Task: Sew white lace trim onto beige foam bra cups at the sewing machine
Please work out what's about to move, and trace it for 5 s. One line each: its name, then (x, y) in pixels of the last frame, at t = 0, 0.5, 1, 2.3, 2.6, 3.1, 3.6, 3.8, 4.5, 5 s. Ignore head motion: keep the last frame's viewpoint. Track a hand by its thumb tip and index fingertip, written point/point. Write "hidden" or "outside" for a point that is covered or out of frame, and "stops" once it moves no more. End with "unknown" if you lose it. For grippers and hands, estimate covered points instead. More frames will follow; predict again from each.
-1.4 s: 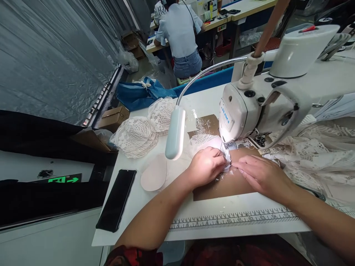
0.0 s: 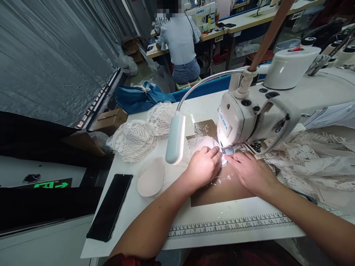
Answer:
beige foam bra cup with white lace: (207, 149) (205, 146) (204, 145) (189, 140) stops
beige foam bra cup with white lace: (153, 177) (153, 177) (153, 177) (152, 181) (151, 238) (221, 189) (228, 184) (227, 183) (220, 182) (216, 178)
left hand: (222, 162)/(222, 155) (221, 165)/(224, 160) (220, 165)/(224, 159) (148, 173)/(148, 171) (155, 212)/(150, 215) (212, 174)/(217, 160) (216, 154)/(219, 154) (220, 161)/(221, 161) (221, 170)/(223, 155) (223, 174)/(224, 164)
right hand: (239, 165)/(226, 157) (239, 167)/(225, 160) (238, 166)/(225, 159) (260, 233)/(243, 224) (259, 222)/(243, 219) (236, 193)/(233, 194) (236, 173)/(232, 173) (236, 173)/(233, 175) (232, 165)/(227, 160) (240, 162)/(229, 157)

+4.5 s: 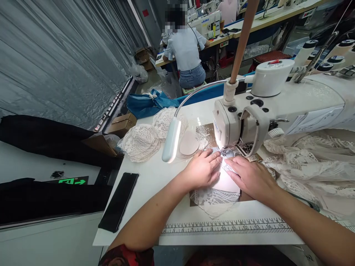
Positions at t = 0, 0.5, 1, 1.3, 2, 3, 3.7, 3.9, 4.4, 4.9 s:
beige foam bra cup with white lace: (219, 184) (214, 179) (213, 179) (211, 177) (211, 173) (211, 169) (209, 162) stops
left hand: (220, 172)/(222, 158) (221, 176)/(223, 167) (221, 177)/(222, 167) (219, 173)/(219, 164) (216, 172)/(225, 164) (217, 169)/(224, 160) (216, 168)/(221, 157) (220, 176)/(219, 166) (219, 171)/(213, 172) (215, 170)/(213, 173)
right hand: (230, 168)/(226, 163) (238, 165)/(228, 160) (238, 169)/(226, 166) stops

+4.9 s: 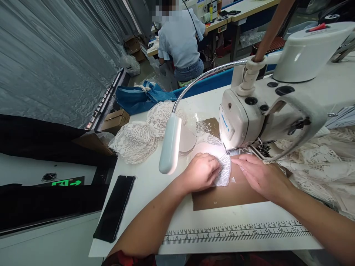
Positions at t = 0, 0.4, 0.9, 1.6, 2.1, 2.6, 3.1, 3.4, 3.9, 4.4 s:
left hand: (220, 170)/(218, 173) (222, 170)/(217, 175) (219, 171)/(215, 176) (219, 171)/(215, 177) (227, 177)/(229, 163) (226, 173)/(227, 157) (224, 176)/(229, 165) (224, 176)/(230, 167) (224, 179)/(231, 173) (226, 181)/(234, 176)
right hand: (247, 167)/(230, 161) (247, 168)/(229, 161) (246, 168)/(229, 160) (243, 170)/(228, 167) (249, 173)/(232, 167) (246, 165)/(232, 161) (249, 178)/(231, 176) (250, 178)/(233, 178) (251, 178)/(232, 177) (247, 178)/(231, 177)

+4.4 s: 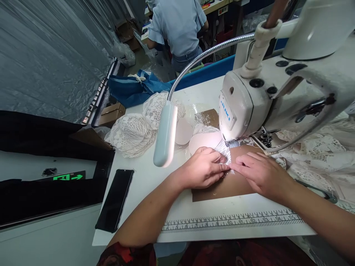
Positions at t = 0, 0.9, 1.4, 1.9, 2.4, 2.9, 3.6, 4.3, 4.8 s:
beige foam bra cup with white lace: (210, 146) (206, 139) (204, 138) (215, 164) (212, 161) (209, 157) (203, 146) (197, 152) (213, 186)
dark metal thread snips: (317, 191) (317, 191) (317, 191) (317, 191) (317, 191) (317, 191) (317, 191) (287, 182) (297, 185)
left hand: (225, 173)/(232, 168) (220, 158)/(228, 152) (219, 154)/(224, 144) (225, 165)/(224, 156) (230, 170)/(231, 154) (225, 164)/(229, 155) (214, 151)/(220, 143) (213, 163)/(217, 165) (216, 178)/(209, 148)
right hand: (245, 170)/(230, 169) (246, 158)/(230, 151) (247, 159)/(229, 153) (247, 163)/(233, 159) (242, 168)/(239, 170) (242, 169)/(235, 168) (234, 160)/(228, 153) (307, 192)/(281, 183) (313, 194)/(287, 176)

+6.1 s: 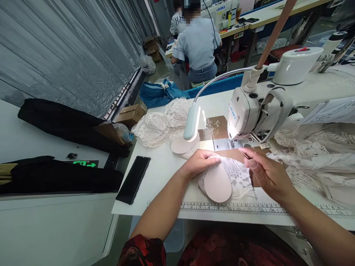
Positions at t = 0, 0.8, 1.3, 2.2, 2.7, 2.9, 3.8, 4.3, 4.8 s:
beige foam bra cup with white lace: (221, 181) (224, 183) (226, 184) (222, 183) (223, 184) (223, 184) (222, 188) (220, 186) (219, 183)
dark metal thread snips: (246, 155) (233, 161) (244, 160) (239, 165) (239, 163) (238, 163) (244, 164) (230, 186) (241, 167)
left hand: (223, 160)/(222, 163) (226, 161)/(231, 163) (227, 163)/(228, 167) (228, 159)/(229, 161) (228, 160)/(231, 159) (229, 162)/(231, 163) (231, 166)/(230, 169) (226, 163)/(220, 167) (224, 156)/(220, 161)
right hand: (247, 162)/(239, 149) (236, 165)/(231, 154) (238, 162)/(234, 149) (238, 167)/(233, 155) (237, 164)/(233, 152) (236, 164)/(233, 152) (242, 165)/(239, 164) (232, 184)/(231, 189) (236, 168)/(231, 163)

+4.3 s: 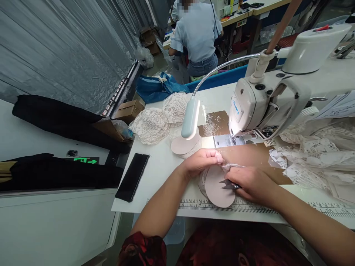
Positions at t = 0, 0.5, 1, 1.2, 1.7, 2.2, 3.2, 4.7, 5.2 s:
beige foam bra cup with white lace: (221, 185) (219, 182) (217, 183) (218, 183) (223, 171) (228, 164) (220, 155) (219, 153) (216, 148)
dark metal thread snips: (231, 185) (244, 164) (235, 163) hidden hidden hidden hidden hidden hidden
left hand: (227, 161)/(221, 165) (225, 154)/(221, 158) (221, 152)/(223, 150) (220, 152)/(221, 154) (217, 158)/(221, 148) (233, 162)/(236, 156) (227, 161)/(235, 154) (227, 155)/(233, 147) (221, 150)/(229, 142)
right hand: (233, 182)/(232, 187) (238, 166)/(232, 160) (229, 165)/(224, 161) (222, 159)/(218, 157) (247, 158)/(241, 158) (244, 156)/(238, 155) (246, 166)/(234, 165) (247, 164)/(236, 164) (246, 156)/(235, 151)

